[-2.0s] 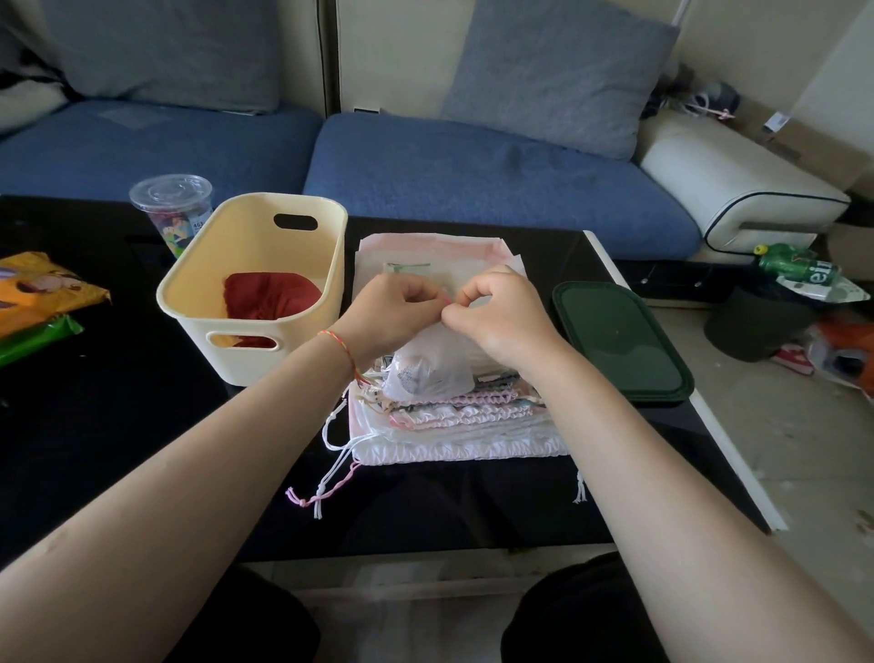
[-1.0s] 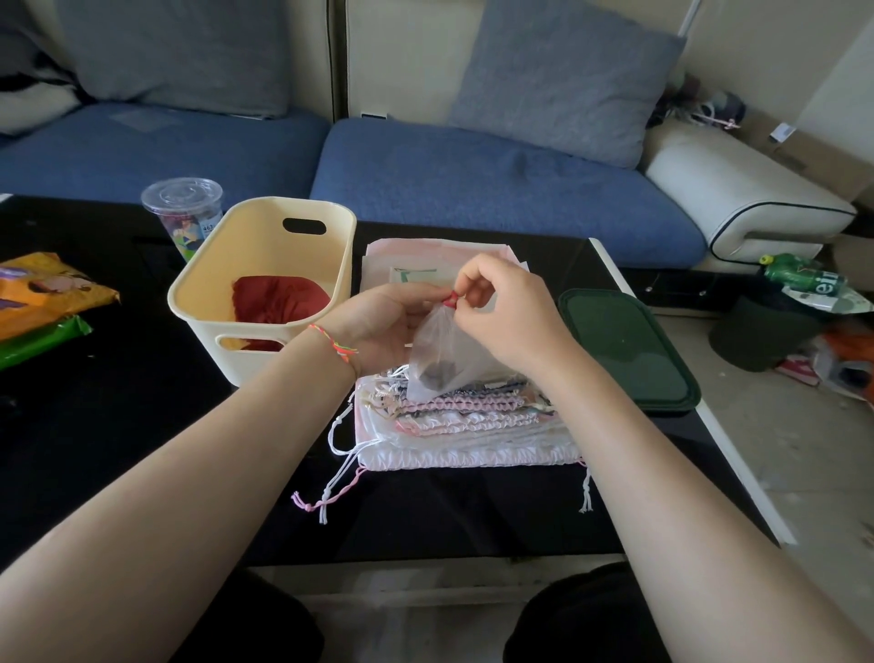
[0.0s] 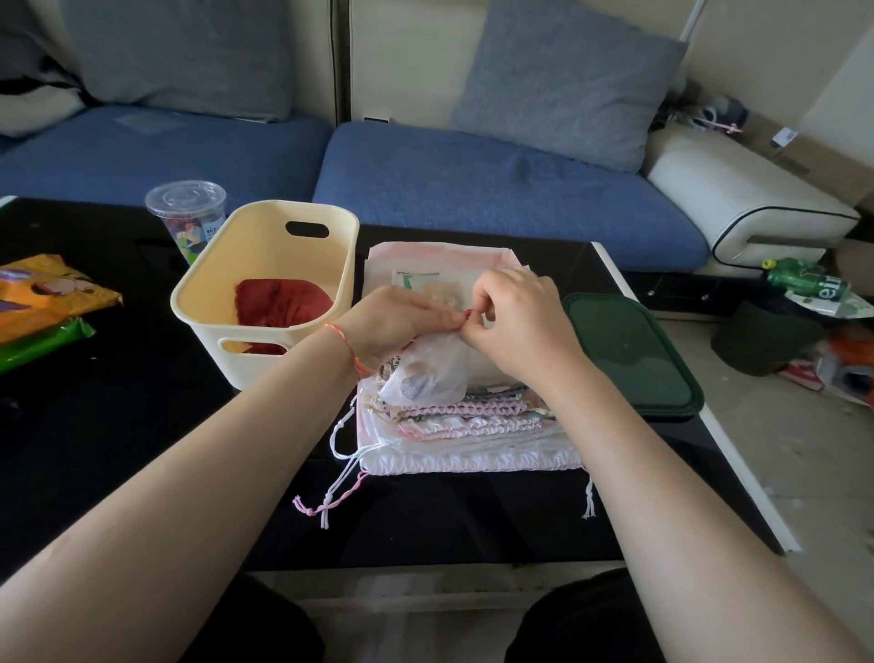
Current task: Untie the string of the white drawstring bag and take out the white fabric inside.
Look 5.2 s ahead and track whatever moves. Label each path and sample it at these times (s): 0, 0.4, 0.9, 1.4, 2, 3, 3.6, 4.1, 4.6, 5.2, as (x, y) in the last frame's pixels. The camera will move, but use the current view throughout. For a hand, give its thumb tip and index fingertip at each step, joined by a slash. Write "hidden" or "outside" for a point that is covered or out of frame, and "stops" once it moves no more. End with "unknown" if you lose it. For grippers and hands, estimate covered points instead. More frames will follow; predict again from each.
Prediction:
small sheer pouch with red drawstring: (432, 370) (426, 371) (430, 368) (430, 375) (429, 371) (386, 260) (330, 288) (286, 309) stops
left hand: (465, 322)/(459, 327) (454, 321)/(449, 327) (459, 313)/(459, 321) (459, 318)/(456, 331) (453, 319)/(450, 327) (356, 212)/(360, 215) (324, 259)/(345, 246) (443, 357)/(444, 347) (419, 334)/(410, 343) (434, 360)/(426, 344)
right hand: (476, 316)/(484, 317) (481, 312)/(491, 311) (466, 319)/(459, 302) (465, 320)/(459, 312) (474, 304)/(471, 311) (389, 264)/(399, 249) (392, 291)/(368, 287) (480, 358)/(472, 355) (485, 328)/(485, 323) (497, 315)/(490, 321)

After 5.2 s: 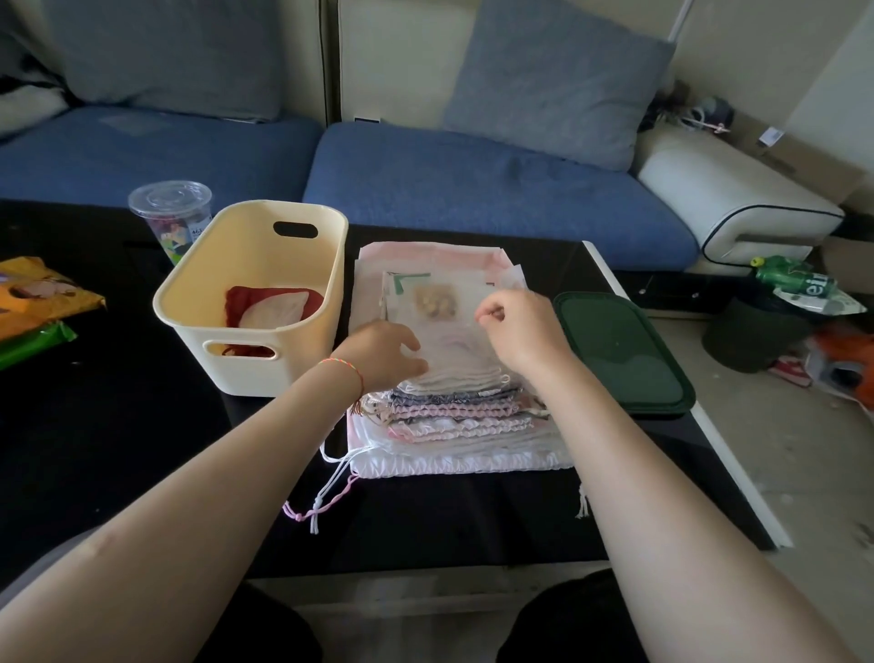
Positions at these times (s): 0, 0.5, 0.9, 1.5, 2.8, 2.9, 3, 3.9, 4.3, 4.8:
small sheer pouch with pale pink drawstring: (448, 339) (455, 303) (424, 345) (445, 364) (420, 343) (415, 347) (414, 350) (413, 345) (416, 351) (408, 354)
left hand: (425, 361)/(417, 345) (443, 329)/(421, 274) (444, 295)/(444, 298) (448, 335)/(445, 321) (442, 282)/(462, 280) (440, 285)/(457, 283) (438, 292)/(447, 306) (444, 285)/(459, 300) (449, 291)/(458, 313) (453, 307)/(457, 319)
right hand: (489, 315)/(481, 321) (493, 281)/(487, 288) (470, 288)/(466, 291) (515, 260)/(501, 258) (454, 300)/(457, 310) (448, 306)/(452, 318) (450, 308)/(448, 321) (454, 292)/(454, 290) (449, 303)/(447, 304) (461, 316)/(454, 321)

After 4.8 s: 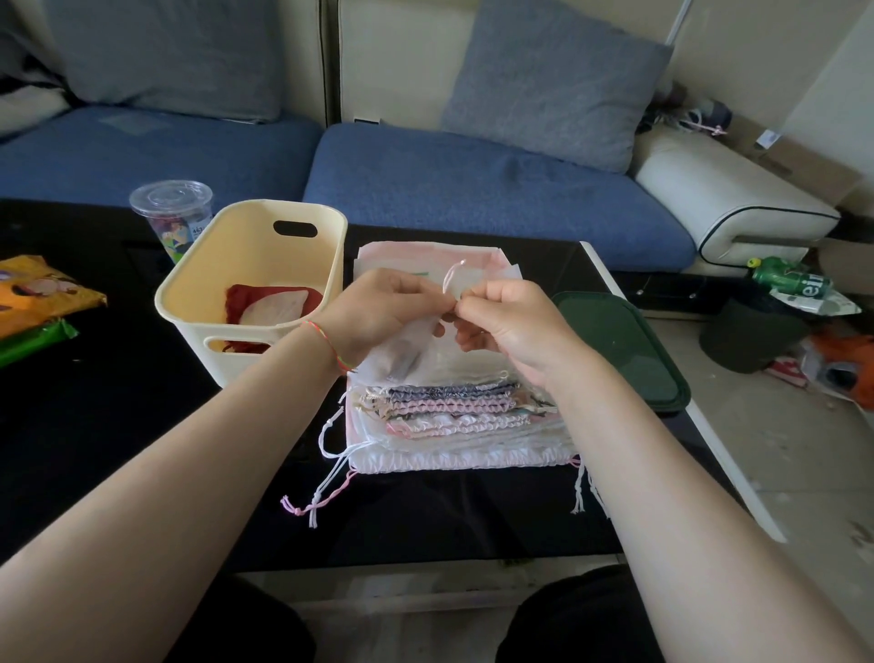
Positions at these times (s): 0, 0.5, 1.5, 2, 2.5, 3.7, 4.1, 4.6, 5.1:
small sheer pouch with pale pink drawstring: (406, 350) (405, 360) (405, 360) (417, 346) (418, 358) (416, 359) (419, 364) (423, 370) (430, 367)
left hand: (451, 304)/(454, 316) (446, 302)/(451, 309) (466, 304)/(452, 310) (445, 283)/(441, 292) (448, 302)/(444, 304) (444, 295)/(446, 304) (451, 300)/(445, 319) (455, 314)/(448, 328) (455, 301)/(454, 316)
right hand: (458, 314)/(451, 319) (448, 318)/(453, 313) (481, 286)/(473, 295) (472, 275)/(482, 266) (445, 310)/(452, 315) (451, 307)/(453, 299) (449, 311)/(454, 316) (470, 293)/(481, 299) (474, 278)/(477, 290)

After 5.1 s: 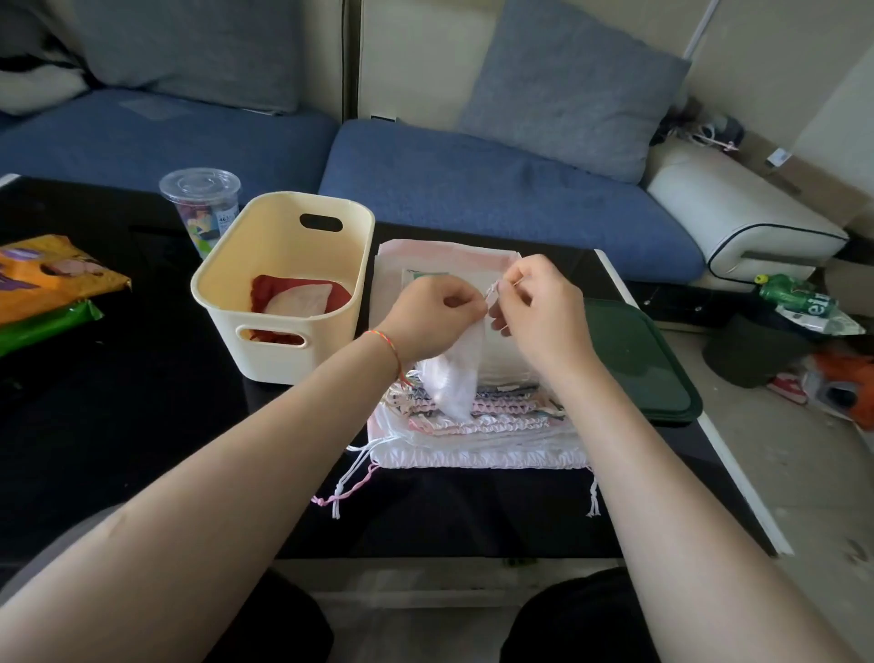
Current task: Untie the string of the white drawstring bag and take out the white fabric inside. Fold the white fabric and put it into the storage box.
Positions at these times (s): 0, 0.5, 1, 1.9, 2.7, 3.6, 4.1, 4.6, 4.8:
small sheer pouch with pale pink drawstring: (455, 365) (430, 264) (386, 273) (311, 289) stops
white drawstring bag with white strings: hidden (447, 341) (447, 341) (447, 341) (465, 338) (465, 339) (472, 345) (461, 348) (466, 350)
left hand: (484, 301)/(482, 316) (404, 219)/(406, 225) (337, 251)/(342, 232) (442, 335)/(439, 345) (425, 297)/(428, 307) (402, 306)/(404, 315) (465, 283)/(479, 306) (442, 305)/(454, 322) (451, 287)/(477, 323)
right hand: (504, 280)/(506, 292) (460, 270)/(448, 280) (420, 287)/(397, 274) (483, 349)/(477, 349) (524, 324)/(541, 340) (585, 304)/(577, 302) (510, 295)/(495, 313) (503, 317)/(507, 345) (478, 311)/(481, 318)

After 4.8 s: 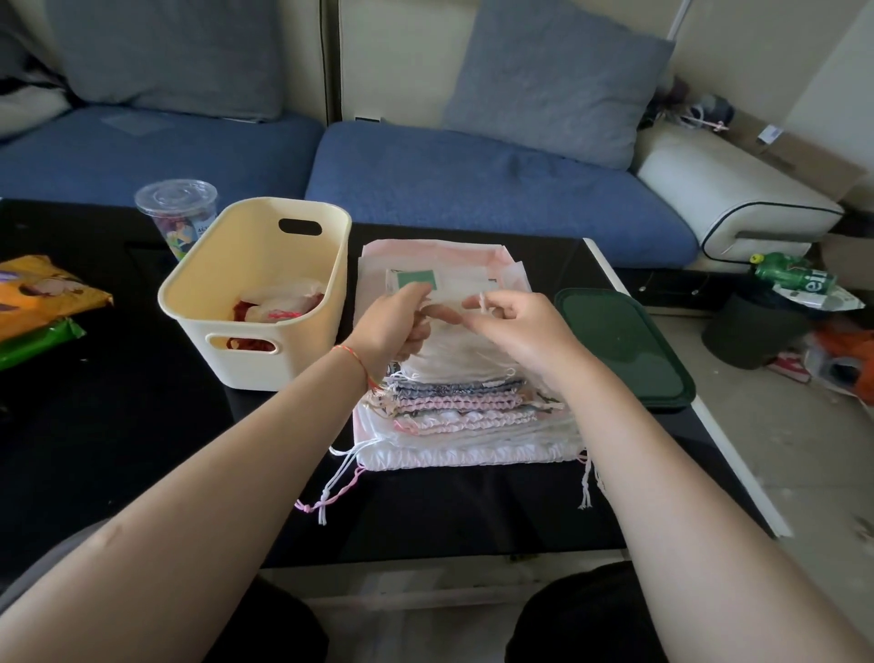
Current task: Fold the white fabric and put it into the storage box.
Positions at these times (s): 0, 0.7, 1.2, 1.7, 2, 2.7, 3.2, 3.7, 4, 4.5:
left hand: (430, 285)/(458, 320) (453, 318)/(455, 319) (420, 303)/(425, 311) (449, 303)/(450, 308) (457, 331)/(459, 349) (461, 314)/(461, 336) (461, 326)/(463, 317) (446, 317)/(457, 311) (444, 316)/(455, 309) (452, 323)/(453, 316)
right hand: (456, 308)/(462, 315) (507, 284)/(501, 293) (477, 358)/(484, 346) (460, 350)/(465, 354) (458, 309)/(469, 336) (462, 322)/(466, 312) (473, 324)/(466, 325) (470, 323)/(464, 303) (457, 324)/(464, 316) (444, 335)/(447, 311)

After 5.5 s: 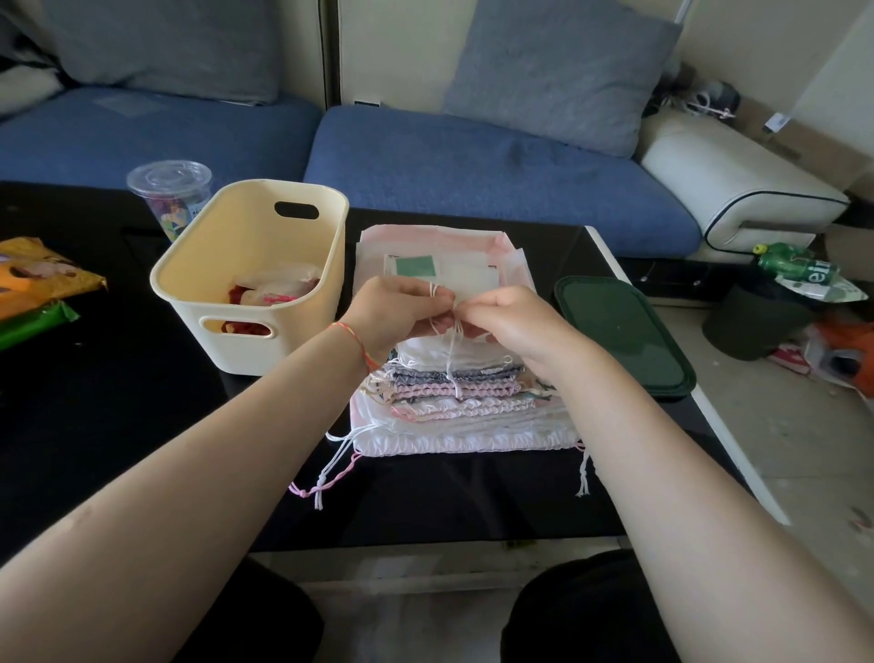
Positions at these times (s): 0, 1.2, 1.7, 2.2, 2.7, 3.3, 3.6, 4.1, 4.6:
left hand: (449, 305)/(451, 304) (417, 280)/(432, 296) (415, 262)/(430, 276) (416, 283)/(414, 294) (445, 305)/(419, 330) (454, 306)/(447, 326) (450, 289)/(463, 303) (452, 305)/(452, 321) (452, 305)/(448, 332)
right hand: (457, 310)/(450, 323) (490, 301)/(508, 304) (454, 328)/(454, 326) (485, 311)/(486, 315) (473, 311)/(471, 315) (481, 296)/(478, 304) (464, 307)/(458, 308) (463, 299)/(465, 322) (468, 308)/(457, 298)

